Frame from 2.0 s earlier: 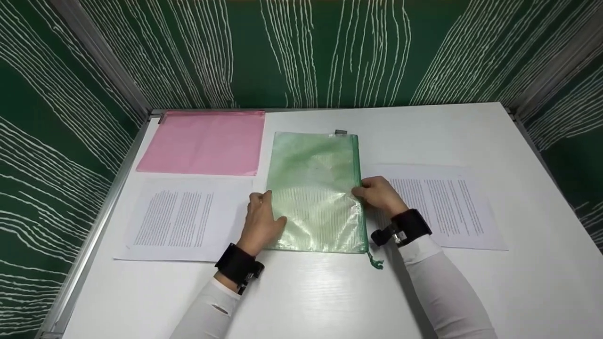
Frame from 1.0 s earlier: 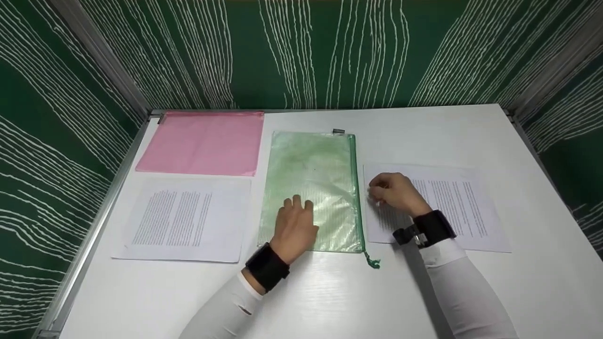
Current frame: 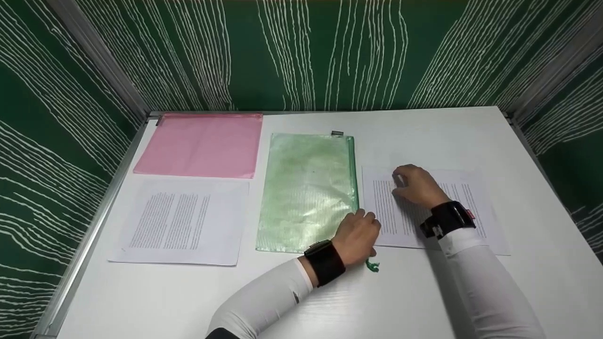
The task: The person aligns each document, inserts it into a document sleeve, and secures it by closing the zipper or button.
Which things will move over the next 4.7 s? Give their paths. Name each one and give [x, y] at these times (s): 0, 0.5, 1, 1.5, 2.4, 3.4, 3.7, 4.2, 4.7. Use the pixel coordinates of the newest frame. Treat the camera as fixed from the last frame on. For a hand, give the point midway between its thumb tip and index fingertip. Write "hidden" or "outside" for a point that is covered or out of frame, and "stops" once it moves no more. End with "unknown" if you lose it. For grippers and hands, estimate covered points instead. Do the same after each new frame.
white printed paper document: [432, 209] [432, 209] [431, 204] [422, 193] [402, 158] [346, 167] [350, 168] [360, 167] [364, 170]
left hand: [384, 240] [386, 235] [387, 218] [396, 204] [391, 222] [305, 168] [306, 167] [320, 169] [328, 174]
right hand: [405, 182] [406, 189] [411, 209] [434, 212] [439, 186] [409, 186] [407, 177] [415, 174] [419, 184]

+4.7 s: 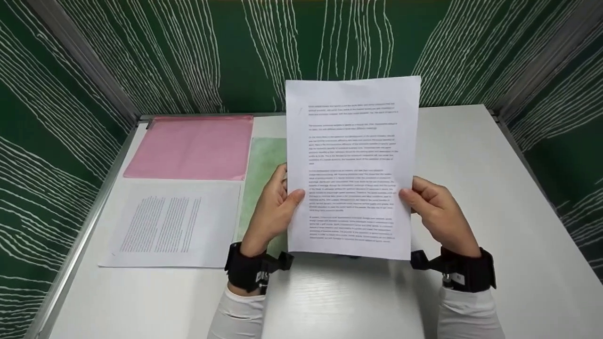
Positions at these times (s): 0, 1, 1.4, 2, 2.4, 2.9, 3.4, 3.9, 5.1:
green mesh zipper document sleeve: [266, 168] [266, 168] [266, 168] [292, 195] [300, 191] [297, 179] [296, 175] [299, 177] [305, 178]
white printed paper document: [351, 170] [391, 171] [410, 178] [415, 180] [417, 181] [420, 187] [411, 206] [405, 203] [393, 190]
left hand: [316, 175] [328, 203] [339, 225] [340, 223] [334, 226] [314, 207] [310, 201] [314, 206] [320, 209]
right hand: [404, 182] [442, 175] [459, 178] [467, 181] [471, 180] [476, 180] [460, 184] [453, 184] [448, 180]

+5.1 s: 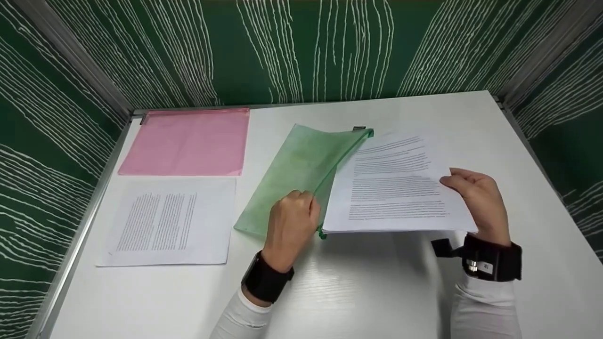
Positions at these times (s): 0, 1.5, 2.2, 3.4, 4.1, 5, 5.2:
green mesh zipper document sleeve: [301, 177] [303, 174] [303, 173] [308, 173] [315, 174] [322, 178] [324, 179]
white printed paper document: [394, 183] [379, 179] [358, 177] [342, 175] [338, 176] [332, 180] [331, 181]
left hand: [320, 205] [329, 211] [334, 193] [342, 197] [347, 195] [352, 197] [353, 198]
right hand: [452, 172] [440, 170] [406, 175] [387, 177] [380, 179] stops

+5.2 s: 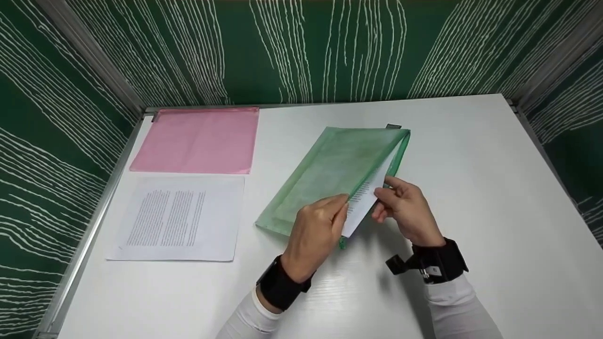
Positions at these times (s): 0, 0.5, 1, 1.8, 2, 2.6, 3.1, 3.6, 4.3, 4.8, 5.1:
left hand: [362, 199] [362, 200] [367, 203] [349, 188] [353, 190] [350, 202] [345, 195] [352, 198] [357, 204] stops
right hand: [389, 182] [387, 183] [378, 186] [368, 213] [364, 217] [370, 200] [374, 196] [359, 205] stops

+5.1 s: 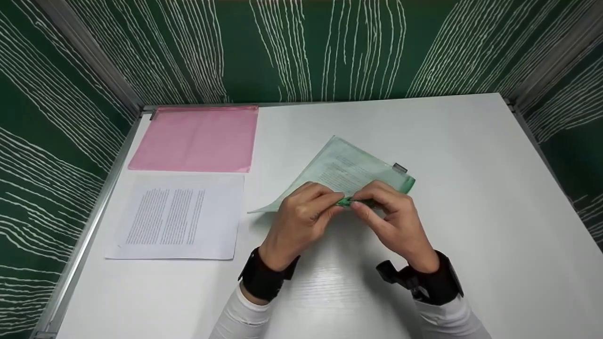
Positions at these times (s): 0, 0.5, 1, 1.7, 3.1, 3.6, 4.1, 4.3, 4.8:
left hand: [358, 202] [358, 202] [356, 202] [358, 202] [348, 198] [345, 196] [344, 196] stops
right hand: [363, 204] [366, 205] [368, 205] [370, 203] [369, 200] [371, 198] stops

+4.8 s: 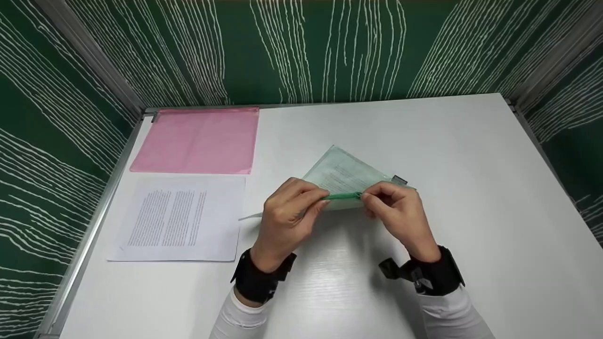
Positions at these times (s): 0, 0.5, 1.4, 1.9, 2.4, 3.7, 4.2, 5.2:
left hand: [342, 196] [341, 195] [335, 192] [332, 191] [328, 186] [321, 185] stops
right hand: [375, 197] [377, 197] [382, 194] [382, 193] [383, 192] [388, 188] [390, 188] [395, 187]

